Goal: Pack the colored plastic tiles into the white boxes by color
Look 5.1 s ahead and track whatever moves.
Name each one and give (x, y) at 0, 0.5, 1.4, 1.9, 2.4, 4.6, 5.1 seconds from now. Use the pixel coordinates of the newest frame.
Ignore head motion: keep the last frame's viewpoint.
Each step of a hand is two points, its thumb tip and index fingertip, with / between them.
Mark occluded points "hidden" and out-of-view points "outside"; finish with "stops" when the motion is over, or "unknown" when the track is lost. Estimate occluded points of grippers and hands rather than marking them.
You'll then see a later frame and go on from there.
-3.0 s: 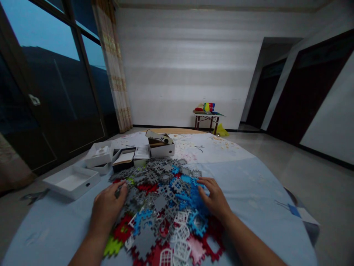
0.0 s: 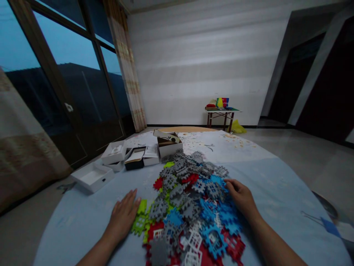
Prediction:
pile of colored plastic tiles: (188, 205) (188, 199) (186, 192) (179, 189) (181, 191) (183, 197) (183, 197)
left hand: (138, 205)/(137, 193) (171, 160)/(170, 158) (145, 172)/(150, 170) (145, 180)/(149, 177) (144, 182)/(149, 178) unknown
right hand: (226, 183)/(223, 181) (226, 181)/(221, 181) (218, 175)/(214, 175) (186, 154)/(190, 151) (183, 154)/(184, 155) (272, 179)/(284, 177) (234, 179)/(237, 176)

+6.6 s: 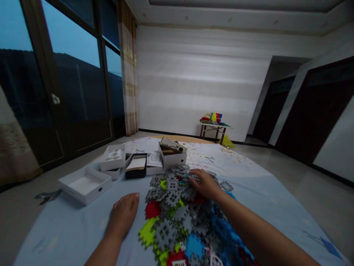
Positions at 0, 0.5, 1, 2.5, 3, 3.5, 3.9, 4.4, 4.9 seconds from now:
white box with brown interior: (174, 157) (175, 155) (193, 156) stops
small black box: (137, 166) (137, 166) (137, 166) (137, 166) (137, 166) (137, 166) (137, 166) (137, 166) (161, 161)
white box with paper leaflets: (154, 163) (154, 163) (154, 163) (154, 163) (154, 163) (154, 163) (154, 163) (154, 163) (174, 159)
white molded insert tray: (113, 157) (113, 157) (113, 157) (113, 157) (113, 157) (122, 155) (130, 153) (136, 152) (142, 151)
shallow white box: (114, 173) (114, 173) (114, 173) (114, 173) (114, 173) (127, 168) (135, 164) (140, 165) (144, 165)
empty white box: (86, 184) (86, 184) (86, 184) (86, 184) (83, 187) (102, 181) (113, 177) (116, 172) (119, 166)
left hand: (138, 196)/(140, 195) (137, 197)/(139, 197) (137, 197)/(140, 198) (142, 198)/(143, 191) (109, 167)/(101, 164) unknown
right hand: (191, 179)/(189, 173) (164, 161)/(162, 154) (181, 157)/(181, 157) (198, 170)/(197, 162) (242, 191)/(242, 183) (237, 188)/(237, 183) (236, 188)/(237, 184) stops

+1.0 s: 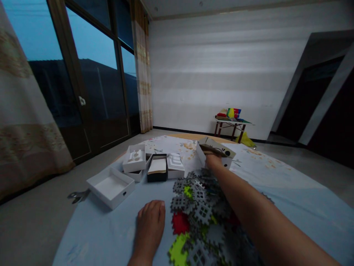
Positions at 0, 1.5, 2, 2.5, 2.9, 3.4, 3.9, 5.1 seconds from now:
small black box: (158, 167) (158, 167) (158, 167) (158, 167) (158, 167) (158, 167) (182, 163) (184, 160)
white box with paper leaflets: (175, 165) (175, 165) (175, 165) (175, 165) (175, 165) (175, 165) (196, 160) (198, 158)
white molded insert tray: (134, 157) (134, 157) (134, 157) (143, 155) (149, 153) (156, 152) (162, 151) (166, 149)
shallow white box: (136, 174) (136, 174) (136, 174) (148, 169) (156, 165) (160, 165) (164, 166) (168, 163)
empty white box: (111, 186) (111, 186) (109, 188) (125, 181) (134, 177) (137, 172) (139, 167) (151, 166)
left hand: (163, 205)/(165, 205) (169, 208)/(168, 198) (132, 169)/(124, 165) unknown
right hand: (205, 159)/(204, 159) (232, 178)/(228, 168) (294, 209)/(290, 197) (284, 204)/(281, 196) (283, 204)/(280, 197) (281, 204)/(278, 196) (281, 205)/(277, 197) (284, 204)/(278, 195)

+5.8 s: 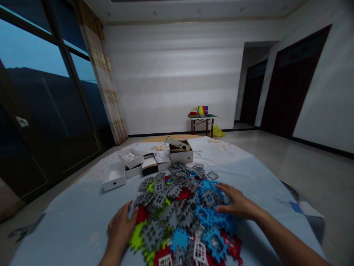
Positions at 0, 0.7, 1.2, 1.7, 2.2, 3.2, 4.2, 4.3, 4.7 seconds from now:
pile of colored plastic tiles: (183, 216) (180, 216) (179, 217) (179, 217) (181, 215) (188, 180) stops
cardboard box lid: (178, 144) (178, 144) (178, 144) (178, 144) (178, 144) (178, 144) (174, 137) (172, 135) (164, 130)
left hand: (134, 208)/(131, 202) (133, 208)/(133, 206) (133, 205)/(133, 206) (134, 205)/(133, 207) (133, 207)/(134, 208) (176, 157)/(174, 156) (177, 136)/(176, 136) (174, 134)/(173, 133) (162, 137)/(160, 136)
right hand: (216, 209)/(215, 186) (205, 221)/(205, 191) (217, 195)/(218, 185) (206, 212)/(207, 189) (207, 209)/(206, 190) (206, 209)/(204, 191) (209, 213)/(205, 189) stops

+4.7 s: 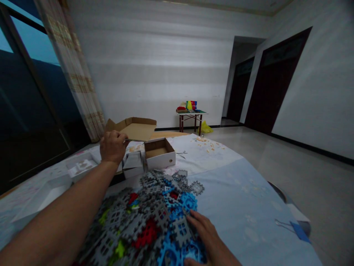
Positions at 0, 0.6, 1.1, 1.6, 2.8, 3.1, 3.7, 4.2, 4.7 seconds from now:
pile of colored plastic tiles: (149, 223) (149, 223) (149, 223) (149, 223) outside outside outside outside outside
cardboard box lid: (133, 129) (150, 144) stops
left hand: (129, 140)/(127, 139) (134, 158)/(138, 149) (137, 158)/(139, 152) (110, 190)/(108, 177) (64, 251)/(84, 235) (39, 263)/(67, 240) outside/(57, 244) outside/(70, 246) outside

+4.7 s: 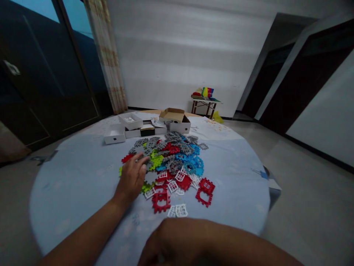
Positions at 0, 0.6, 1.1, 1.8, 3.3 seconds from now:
left hand: (145, 167)/(149, 158) (148, 265)/(160, 218) (137, 164)/(136, 150) (129, 149)/(129, 146) (127, 152)/(129, 151)
right hand: outside (194, 178)/(189, 177) (200, 191)/(203, 176) (188, 137)/(188, 139) (182, 137)/(182, 140)

